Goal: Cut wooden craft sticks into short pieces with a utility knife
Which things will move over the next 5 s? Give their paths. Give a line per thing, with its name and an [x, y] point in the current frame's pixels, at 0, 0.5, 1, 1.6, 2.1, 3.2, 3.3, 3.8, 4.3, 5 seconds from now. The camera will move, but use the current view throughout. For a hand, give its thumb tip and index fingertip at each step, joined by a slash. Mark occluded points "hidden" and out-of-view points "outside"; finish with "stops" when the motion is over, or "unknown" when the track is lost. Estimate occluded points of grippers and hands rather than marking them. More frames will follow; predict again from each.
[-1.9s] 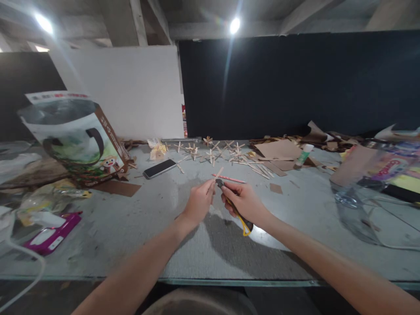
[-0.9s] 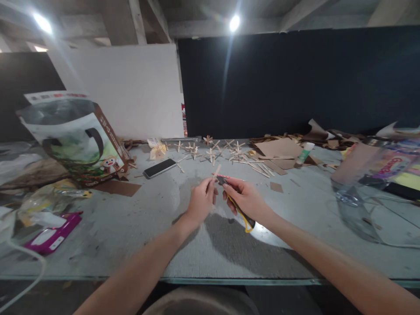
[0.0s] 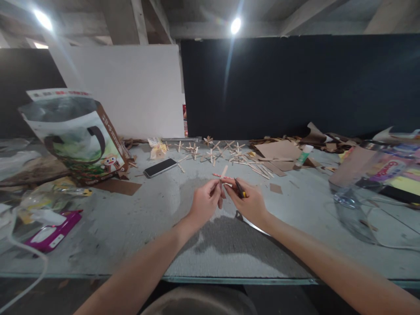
black and yellow utility knife: [241, 191] [242, 187] [240, 184] [237, 186] [237, 185] [235, 188] [235, 187] [234, 189] stops

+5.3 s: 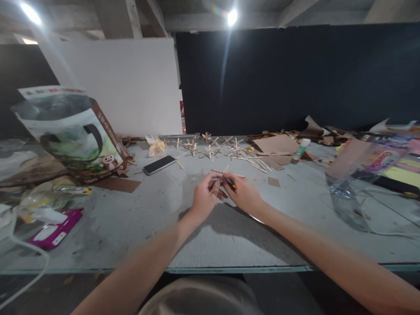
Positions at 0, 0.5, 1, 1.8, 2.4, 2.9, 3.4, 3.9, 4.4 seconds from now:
thin wooden craft stick: [223, 175] [223, 179] [218, 176] [211, 170] [212, 171] [214, 171] [214, 172] [215, 175] [215, 176]
left hand: [224, 178]/[222, 180] [229, 185]/[226, 179] [225, 182]/[223, 181] [219, 174]/[218, 179] [219, 175]/[213, 179] [222, 177]/[215, 183] [222, 179]/[215, 184] stops
right hand: [223, 182]/[220, 184] [224, 180]/[227, 187] [222, 188]/[229, 193] [227, 178]/[233, 176] [224, 180]/[218, 182] [222, 182]/[223, 193] stops

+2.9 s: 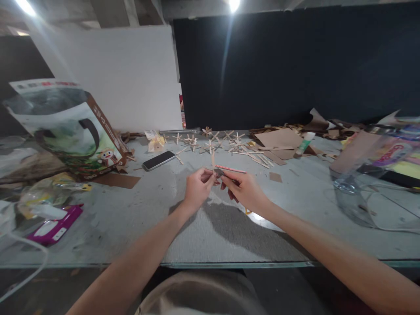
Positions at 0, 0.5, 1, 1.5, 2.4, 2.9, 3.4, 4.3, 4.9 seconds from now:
left hand: [221, 173]/[214, 178] [222, 174]/[215, 180] [220, 175]/[216, 180] [217, 175]/[217, 181] [214, 178]/[216, 182] [215, 179]/[217, 181] [212, 169]/[208, 174] [220, 172]/[215, 176] [219, 173]/[216, 178]
right hand: [222, 177]/[222, 188] [220, 179]/[222, 190] [220, 179]/[221, 190] [219, 180]/[220, 190] [221, 184]/[216, 187] [225, 185]/[218, 181] [222, 178]/[225, 190] [222, 180]/[220, 187] [219, 181]/[223, 192]

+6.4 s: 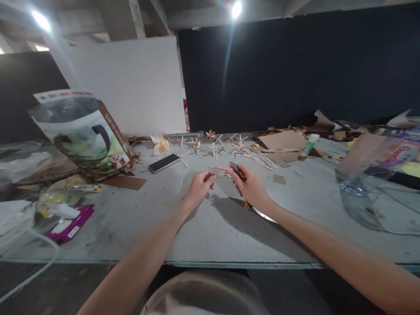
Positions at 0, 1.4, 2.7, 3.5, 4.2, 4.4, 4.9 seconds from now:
black and yellow utility knife: [241, 179] [242, 185] [238, 188] [238, 190] [238, 199] [239, 199] [239, 194]
left hand: [217, 176]/[218, 179] [227, 174]/[225, 178] [224, 175]/[223, 181] stops
right hand: [229, 172]/[228, 173] [229, 171]/[236, 180] [227, 179]/[227, 185] [226, 181]/[226, 188] [223, 181]/[227, 192] [222, 180]/[225, 189] [225, 180]/[229, 192]

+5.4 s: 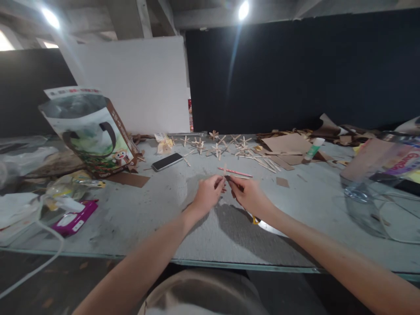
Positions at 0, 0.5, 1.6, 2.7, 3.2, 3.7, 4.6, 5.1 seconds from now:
black and yellow utility knife: [240, 193] [242, 204] [240, 191] [242, 200] [247, 179] [246, 184] stops
left hand: [226, 179]/[227, 185] [225, 180]/[225, 185] [226, 180]/[226, 184] [225, 179]/[224, 182] [222, 178]/[224, 181] [223, 177]/[224, 182] [223, 176]/[222, 180] [219, 174]/[222, 177]
right hand: [228, 182]/[230, 192] [224, 183]/[229, 193] [228, 182]/[229, 191] [226, 180]/[228, 187] [233, 172]/[233, 172] [232, 175]/[236, 179] [231, 174]/[236, 179] [235, 171]/[240, 177]

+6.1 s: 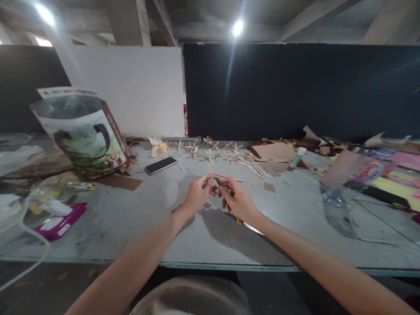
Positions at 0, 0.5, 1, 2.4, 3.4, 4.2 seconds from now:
left hand: [216, 177]/[215, 184] [218, 179]/[218, 187] [217, 180]/[218, 187] [218, 179]/[216, 185] [217, 184]/[218, 192] [216, 184]/[219, 189]

